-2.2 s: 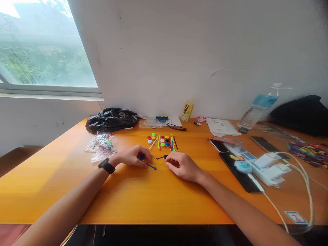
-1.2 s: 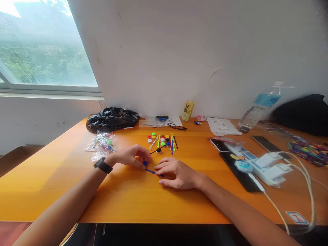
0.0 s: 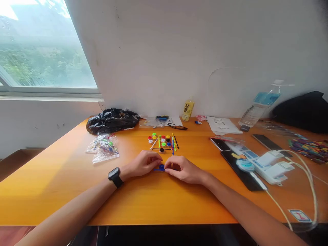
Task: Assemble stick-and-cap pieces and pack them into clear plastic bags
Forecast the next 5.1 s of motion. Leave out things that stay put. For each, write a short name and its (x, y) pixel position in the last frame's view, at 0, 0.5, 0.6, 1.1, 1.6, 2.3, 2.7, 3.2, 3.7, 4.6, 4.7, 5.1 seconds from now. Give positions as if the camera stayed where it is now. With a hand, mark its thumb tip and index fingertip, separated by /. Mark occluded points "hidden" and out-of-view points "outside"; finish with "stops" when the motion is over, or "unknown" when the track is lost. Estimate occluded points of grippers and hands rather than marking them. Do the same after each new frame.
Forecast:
black stick-and-cap spinner: (161, 150) (161, 150) (161, 150) (161, 150) (161, 150) (161, 150) (161, 150) (161, 150) (161, 150) (141, 139) (141, 143) (141, 150)
blue arrow stick: (160, 170) (164, 158) (164, 160) (163, 161) (164, 163) (164, 162) (163, 162) (164, 167) stops
left hand: (162, 162)/(163, 164) (164, 168)/(167, 152) (165, 168)/(167, 153) (163, 163)/(167, 162) (165, 164)/(166, 165) (165, 162)/(160, 167) (164, 162)/(162, 166) (153, 145)/(153, 150) (154, 150)/(155, 148) (141, 132)/(139, 134) (144, 135)/(141, 138) (150, 159)/(146, 158)
right hand: (166, 170)/(166, 171) (168, 158)/(168, 159) (166, 160)/(167, 161) (167, 159)/(168, 157) (165, 161)/(168, 160) (165, 160)/(167, 160) (166, 161)/(167, 161) (175, 147)/(178, 158) (177, 145)/(179, 153) (175, 147)/(176, 156) stops

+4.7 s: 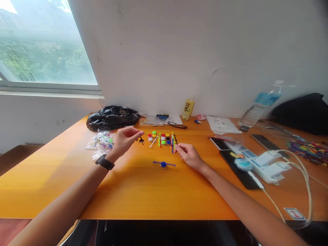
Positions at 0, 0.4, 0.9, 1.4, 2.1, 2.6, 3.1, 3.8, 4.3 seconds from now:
black stick-and-cap spinner: (141, 140) (141, 148) (140, 157) (145, 160) (155, 162) (158, 161) (164, 160) (170, 163) (177, 160)
blue arrow stick: (164, 164) (164, 164) (164, 164) (164, 164) (164, 164) (163, 163) (163, 161) (166, 161) (172, 159)
blue round cap: (163, 165) (163, 165) (163, 165) (163, 165) (163, 165) (163, 164) (164, 163) (168, 163) (175, 160)
left hand: (144, 133)/(141, 136) (150, 157)/(146, 155) (148, 146)/(136, 153) (148, 156)/(137, 157) (159, 156)/(153, 162) (161, 164)/(161, 162) (162, 165)/(164, 156) (163, 164)/(160, 161) (153, 149)/(156, 145)
right hand: (175, 146)/(176, 154) (175, 146)/(176, 155) (173, 147)/(176, 156) (170, 156)/(171, 157) (169, 155)/(172, 159) (165, 167)/(167, 166) (166, 164)/(165, 161) (165, 167)/(164, 162) (173, 164)/(176, 161)

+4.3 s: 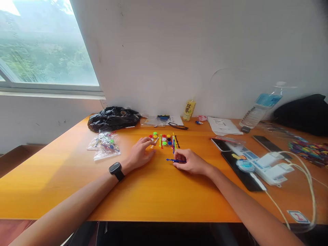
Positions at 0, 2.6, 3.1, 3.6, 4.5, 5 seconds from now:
black stick-and-cap spinner: (178, 161) (201, 151) stops
blue arrow stick: (174, 161) (198, 145) stops
blue round cap: (176, 161) (197, 146) stops
left hand: (154, 150)/(157, 146) (156, 152)/(156, 154) (156, 152)/(156, 152) (154, 150)/(158, 144) (155, 152)/(159, 150) (153, 148)/(156, 144)

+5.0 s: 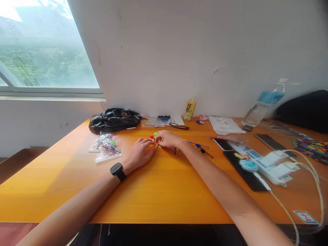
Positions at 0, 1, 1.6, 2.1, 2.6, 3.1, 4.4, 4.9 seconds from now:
white arrow stick: (157, 145) (164, 136) (170, 148) (164, 159) (164, 159) (165, 161) stops
white round cap: (152, 142) (152, 144) (166, 161) stops
left hand: (154, 148)/(157, 144) (151, 147)/(153, 145) (167, 163)/(168, 154) (164, 159)/(166, 156) (167, 161)/(166, 163) (168, 162)/(162, 166) (155, 142)/(157, 144) (158, 145)/(161, 147)
right hand: (160, 143)/(157, 143) (162, 136)/(162, 138) (175, 151)/(173, 154) (167, 159)/(168, 155) (167, 160)/(168, 156) (167, 161)/(168, 156) (171, 149)/(171, 154) (173, 146)/(175, 154)

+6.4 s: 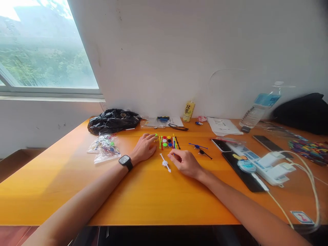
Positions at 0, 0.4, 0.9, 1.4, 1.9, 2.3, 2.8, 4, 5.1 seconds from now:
white arrow stick: (165, 163) (165, 163) (165, 164) (167, 166) (174, 156) (190, 144) (194, 148) stops
white round cap: (165, 163) (165, 163) (164, 164) (166, 167) (172, 156) (191, 145) (193, 149) stops
yellow arrow stick: (160, 142) (160, 142) (159, 145) (158, 151) (160, 156) (167, 165) (172, 167) (165, 162) (167, 155)
yellow round cap: (155, 139) (153, 144) hidden hidden hidden hidden (166, 169) (167, 164) (166, 156)
left hand: (154, 146)/(160, 140) (156, 146)/(158, 147) (157, 147)/(161, 147) (155, 150)/(156, 151) (156, 155)/(158, 156) (161, 164)/(164, 164) (164, 168)/(173, 162) (168, 166)/(167, 165) (167, 158)/(166, 157)
right hand: (168, 156)/(171, 161) (170, 155)/(172, 160) (166, 164)/(165, 164) (167, 174)/(164, 167) (173, 158)/(170, 156) (191, 146)/(189, 142) (174, 160)/(175, 161) (172, 162)/(171, 164) (173, 156)/(170, 154)

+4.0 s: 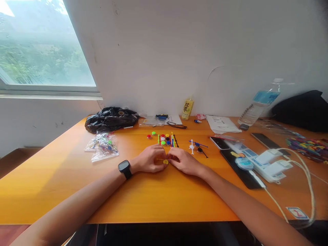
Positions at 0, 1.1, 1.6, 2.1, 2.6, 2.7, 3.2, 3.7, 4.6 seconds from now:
yellow arrow stick: (163, 160) (165, 153) (164, 153) (164, 152) (166, 153) (166, 153) (166, 152) (166, 154) (163, 154)
yellow round cap: (166, 162) (164, 154) stops
left hand: (166, 164)/(165, 163) (165, 156)/(164, 155) (161, 147)/(161, 149) (162, 152)/(163, 154) (163, 154)/(164, 154) (164, 154)/(164, 155) (165, 154)/(164, 155) (163, 155)/(165, 156) (156, 139)/(159, 138)
right hand: (170, 159)/(169, 161) (171, 154)/(168, 152) (173, 150)/(168, 148) (172, 152)/(165, 151) (170, 154)/(165, 154) (170, 153)/(166, 155) (171, 153)/(166, 155) (171, 154)/(166, 157) (171, 148)/(172, 152)

